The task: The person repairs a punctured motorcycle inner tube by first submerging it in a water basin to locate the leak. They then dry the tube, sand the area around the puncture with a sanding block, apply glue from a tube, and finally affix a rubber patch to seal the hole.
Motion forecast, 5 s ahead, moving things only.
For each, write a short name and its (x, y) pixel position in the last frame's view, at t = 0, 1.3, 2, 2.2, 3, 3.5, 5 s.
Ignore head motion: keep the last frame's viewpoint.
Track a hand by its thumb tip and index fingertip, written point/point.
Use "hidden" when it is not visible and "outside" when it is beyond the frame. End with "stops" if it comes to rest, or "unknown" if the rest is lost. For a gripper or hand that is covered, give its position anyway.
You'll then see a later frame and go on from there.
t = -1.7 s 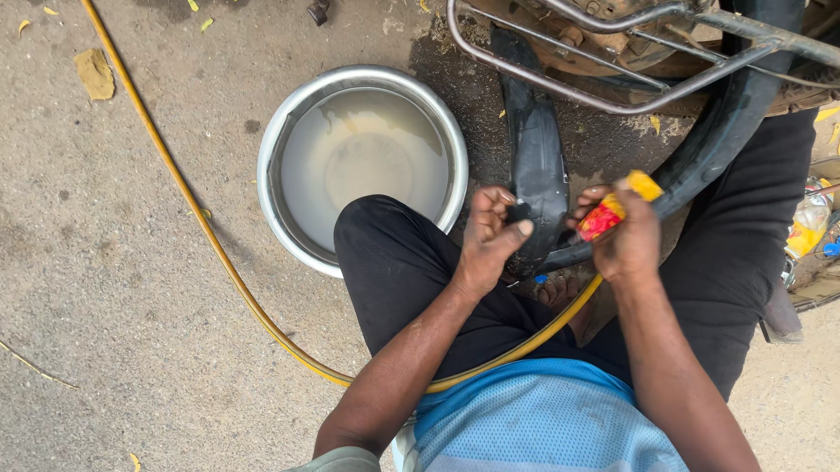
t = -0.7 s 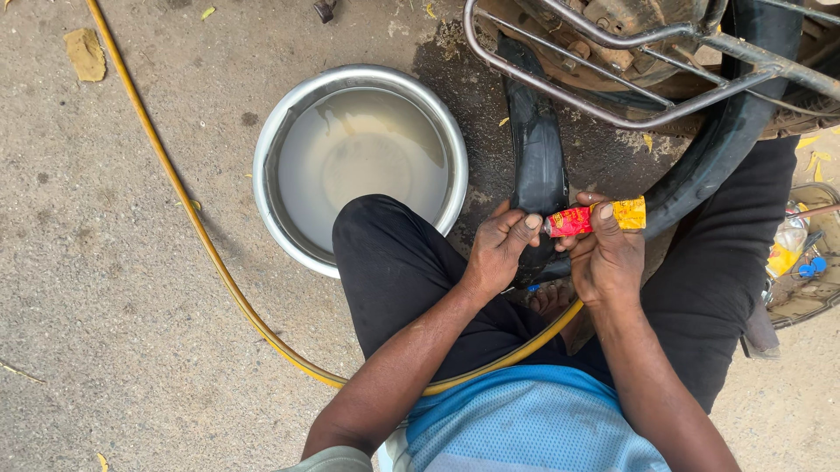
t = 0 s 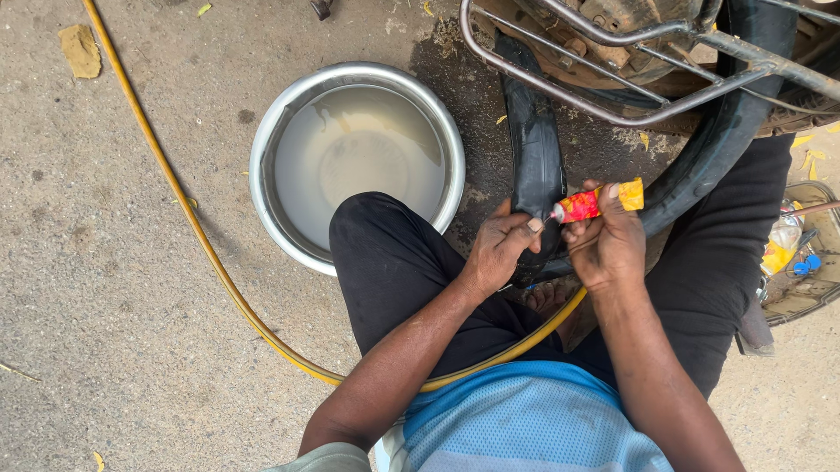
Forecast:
black rubber inner tube: (537, 170) (537, 166) (538, 166) (538, 167) (539, 165) (540, 165) (540, 190)
red and yellow glue tube: (597, 202) (586, 187) (574, 197) (612, 182) (588, 185) (602, 205) (678, 208)
left hand: (538, 222)/(535, 251) (545, 234)/(538, 252) (542, 241)/(534, 250) (550, 242)/(536, 245) (554, 243)/(539, 250) (553, 237)/(544, 239) (509, 217)/(512, 207)
right hand: (617, 185)/(590, 189) (581, 178)/(575, 174) (566, 188)/(568, 181) (604, 173)/(602, 166) (577, 179)/(577, 171) (586, 194)/(596, 186) (673, 187)/(660, 185)

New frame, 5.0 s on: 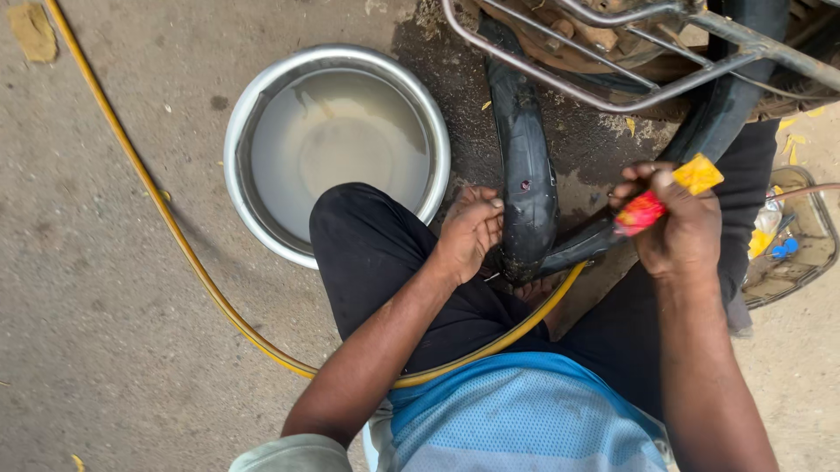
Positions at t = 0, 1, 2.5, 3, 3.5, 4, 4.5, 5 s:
black rubber inner tube: (526, 177) (524, 153) (526, 153) (522, 159) (511, 170) (469, 177) (462, 178) (478, 185)
red and yellow glue tube: (665, 195) (550, 232) (546, 232) (557, 233) (748, 263) (750, 276) (751, 284) (751, 284)
left hand: (495, 206)/(498, 195) (536, 221)/(512, 184) (538, 223)/(507, 187) (535, 224)/(508, 194) (528, 224)/(504, 186) (485, 222)/(473, 183) (481, 226)/(466, 192) (496, 226)/(484, 195)
right hand: (660, 173)/(648, 171) (533, 272)/(529, 182) (528, 259)/(520, 183) (538, 261)/(531, 200) (751, 225)/(743, 224) (777, 324)/(791, 317) (815, 257)/(821, 243) (767, 224)/(775, 240)

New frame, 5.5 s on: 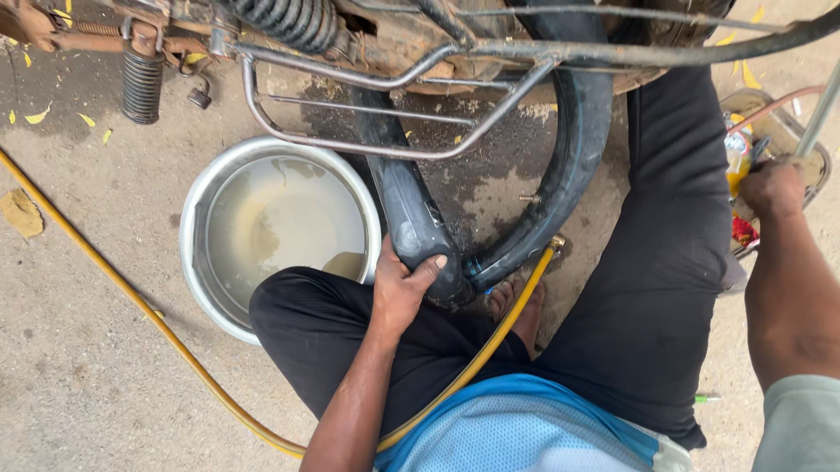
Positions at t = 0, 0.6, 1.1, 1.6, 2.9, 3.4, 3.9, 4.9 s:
black rubber inner tube: (417, 226) (421, 217) (427, 197) (427, 201) (439, 162) (401, 205) (399, 210) (391, 204)
left hand: (441, 258)/(424, 231) (448, 250)/(429, 222) (455, 241)/(432, 214) (456, 244)/(431, 216) (475, 212)/(440, 187) (428, 244)/(409, 216) (427, 245)/(405, 222) (415, 241)/(393, 211)
right hand: (737, 164)/(740, 163) (793, 174)/(791, 160) (763, 180)/(771, 170) (754, 170)/(761, 182) unknown

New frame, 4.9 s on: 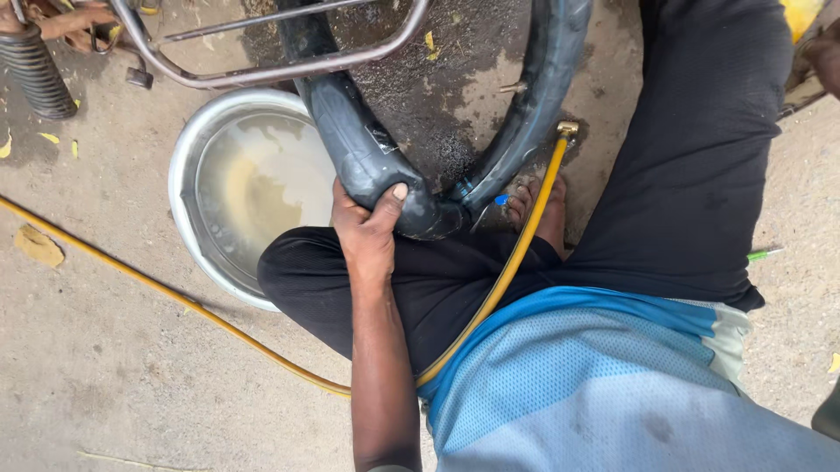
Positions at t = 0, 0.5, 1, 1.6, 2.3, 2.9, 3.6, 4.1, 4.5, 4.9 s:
black rubber inner tube: (365, 157) (363, 151) (364, 147) (386, 130) (395, 120) (408, 121) (405, 118) (411, 122) stops
small round rubber patch: hidden outside outside (626, 116) (477, 158) (454, 179) (456, 175) stops
left hand: (402, 191)/(370, 164) (401, 187)/(372, 160) (404, 184)/(374, 156) (430, 168)/(397, 147) (440, 183)/(421, 172) (457, 181)/(458, 175) (457, 178)/(453, 177) (457, 184)/(454, 178) (455, 188)/(454, 178) (462, 184)/(459, 167)

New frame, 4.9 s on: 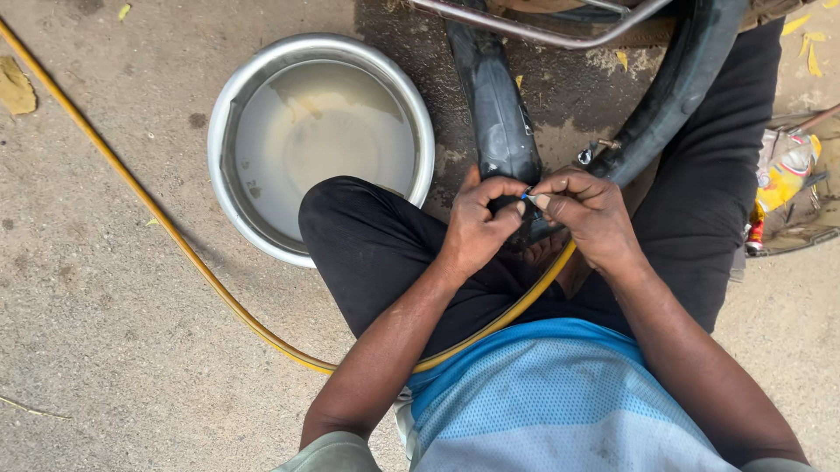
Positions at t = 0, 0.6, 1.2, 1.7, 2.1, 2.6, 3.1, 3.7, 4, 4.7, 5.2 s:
black rubber inner tube: (505, 138) (504, 136) (500, 102) (498, 100) (500, 104) (499, 112) (487, 115) (493, 107) (496, 112) (484, 107) (485, 100)
small round rubber patch: (529, 197) (569, 166) (501, 130) (496, 133) (496, 140) (496, 140) (489, 146) (487, 143) (491, 148) hidden hidden
blue patch backing piece: (522, 197) (524, 195) (533, 190) (533, 189) (533, 190) (467, 152) hidden hidden hidden hidden hidden
left hand: (520, 207)/(523, 192) (514, 198)/(520, 198) (520, 194)/(527, 186) (521, 194)/(528, 189) (520, 196)/(526, 190) (488, 160)/(486, 160) (489, 143)/(495, 140) (497, 152)/(503, 136) (500, 172)/(508, 150) (490, 138)/(492, 112) (474, 142)/(472, 118)
right hand: (541, 202)/(535, 196) (583, 164)/(582, 159) (522, 138)/(518, 130) (515, 146)/(510, 137) (540, 139)/(554, 108) (528, 116)/(517, 108) (498, 144)/(501, 111) (490, 138)/(503, 119) (492, 151)/(512, 122) (492, 135)/(502, 106) (484, 129)/(502, 103)

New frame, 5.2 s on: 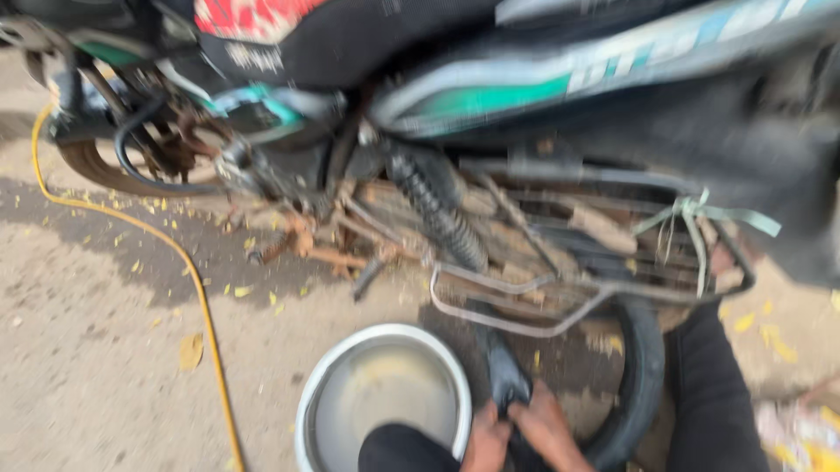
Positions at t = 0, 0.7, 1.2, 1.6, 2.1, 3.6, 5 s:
black rubber inner tube: (508, 378) (474, 401) (488, 415) (484, 416) (489, 406) (510, 399) (522, 353)
left hand: (504, 412)/(501, 392) (467, 410)/(469, 405) (477, 409)/(482, 407) (473, 410)/(482, 408) (481, 406)/(484, 402) (507, 400)/(507, 396) (522, 364)/(523, 352)
right hand: (507, 398)/(520, 380) (682, 355)/(642, 352) (567, 400)/(569, 396) (579, 397)/(601, 392) (596, 354)/(580, 351) (590, 353)/(593, 316) (572, 362)/(589, 318)

